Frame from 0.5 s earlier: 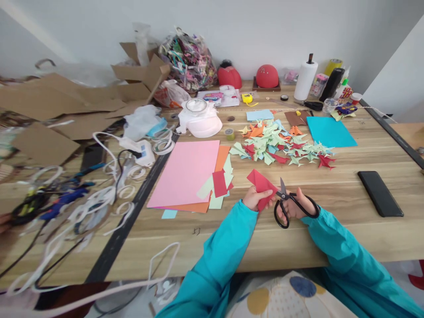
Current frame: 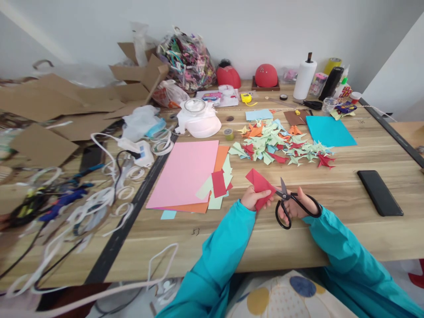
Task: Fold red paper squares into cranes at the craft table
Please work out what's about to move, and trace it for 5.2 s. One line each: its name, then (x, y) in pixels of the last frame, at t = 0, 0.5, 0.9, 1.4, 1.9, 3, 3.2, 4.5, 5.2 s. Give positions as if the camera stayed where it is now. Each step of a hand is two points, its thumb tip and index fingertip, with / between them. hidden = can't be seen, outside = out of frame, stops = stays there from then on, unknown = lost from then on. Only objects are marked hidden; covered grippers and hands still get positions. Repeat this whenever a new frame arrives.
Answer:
red paper square: (262, 186) (268, 190) (268, 190) (267, 191) (267, 191) (269, 196) (270, 197) (270, 196) (272, 200)

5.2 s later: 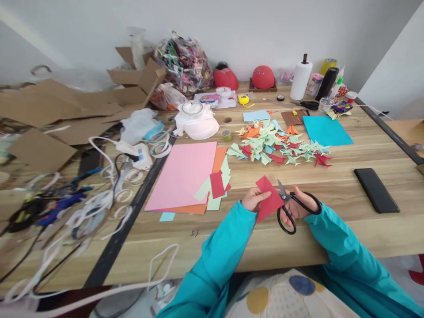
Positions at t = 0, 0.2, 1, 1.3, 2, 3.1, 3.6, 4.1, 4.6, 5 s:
red paper square: (270, 200) (270, 200) (270, 199) (269, 199) (269, 199) (271, 202) (271, 201) (271, 200) (273, 207) (273, 206)
right hand: (291, 184)/(270, 196) (290, 184)/(270, 198) (292, 182)/(270, 193) (293, 181)/(269, 191) (295, 180)/(270, 188) (293, 182)/(270, 189) (293, 181)/(270, 190) stops

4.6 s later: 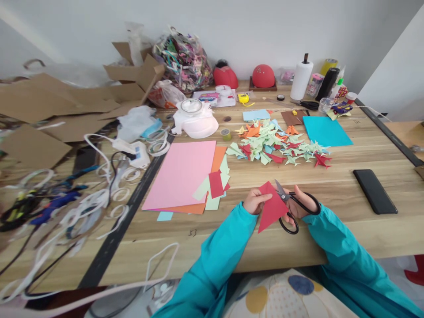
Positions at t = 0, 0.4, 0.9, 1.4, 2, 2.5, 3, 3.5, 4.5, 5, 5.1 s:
black-handled scissors: (290, 201) (289, 201) (289, 201) (289, 201) (290, 201) (289, 200) (289, 200) (290, 198) (289, 199) (301, 187) (296, 190)
right hand: (292, 184)/(270, 192) (293, 183)/(269, 192) (294, 183)/(269, 191) (296, 182)/(269, 188) (292, 183)/(269, 190) (293, 183)/(270, 189) (293, 182)/(269, 189) (295, 180)/(271, 190) (292, 181)/(269, 192) (310, 171)/(281, 177) (308, 172)/(279, 180)

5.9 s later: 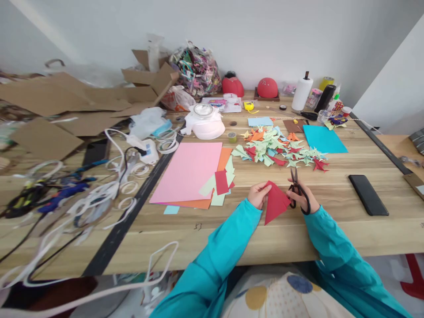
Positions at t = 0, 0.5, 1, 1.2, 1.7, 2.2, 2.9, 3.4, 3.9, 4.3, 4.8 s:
black-handled scissors: (297, 189) (322, 186) stops
red paper square: (276, 202) (272, 198) (271, 198) (276, 187) (277, 179) (274, 185) (273, 184) (273, 182) stops
red paper offcut strip: hidden hidden hidden (248, 187) (225, 187) stops
left hand: (273, 186)/(273, 183) (270, 185)/(267, 182) (262, 182)/(263, 180) (240, 180)/(246, 177) (264, 182)/(261, 170) (279, 192)/(273, 176) (277, 189)/(275, 178) (277, 188)/(275, 176) (280, 188)/(277, 179) (273, 180)/(273, 177) (267, 176)/(267, 174)
right hand: (288, 191)/(289, 180) (319, 191)/(323, 187) (276, 199)/(281, 205) (283, 187)/(285, 194) (284, 178)/(288, 186) (281, 182)/(287, 190) (281, 181)/(279, 184) (282, 181)/(283, 187) (283, 182)/(285, 186) (284, 185)/(287, 188) (286, 190)/(291, 190)

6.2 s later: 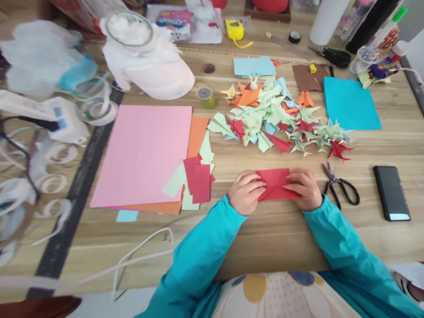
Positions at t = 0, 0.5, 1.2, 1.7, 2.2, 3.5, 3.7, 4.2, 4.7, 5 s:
left hand: (262, 194)/(270, 193) (262, 187)/(259, 194) (260, 186)/(259, 190) (260, 187)/(259, 192) (260, 188)/(259, 194) (280, 209)/(275, 188) stops
right hand: (287, 190)/(282, 188) (286, 185)/(288, 188) (287, 182)/(293, 188) stops

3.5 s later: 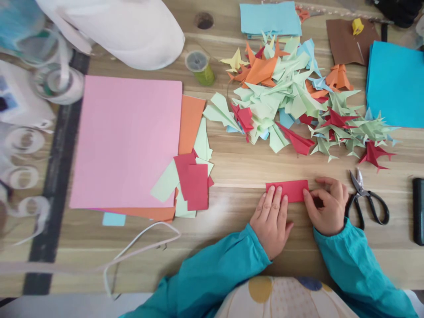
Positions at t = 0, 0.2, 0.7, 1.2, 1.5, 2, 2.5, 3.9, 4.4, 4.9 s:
left hand: (291, 222)/(288, 197) (291, 221)/(287, 197) (290, 221)/(287, 197) (291, 221)/(287, 197) (291, 221)/(287, 197) (291, 221)/(287, 197) (292, 224)/(294, 199) (289, 222)/(281, 195) (280, 203)/(284, 192) (287, 199)/(283, 196)
right hand: (305, 192)/(310, 199) (305, 192)/(310, 199) (305, 191)/(309, 199) (304, 191)/(310, 200) (305, 191)/(310, 200) (304, 191)/(311, 200) (304, 192)/(312, 201) (295, 204)/(291, 197) (295, 201)/(292, 196) (294, 198)/(291, 198)

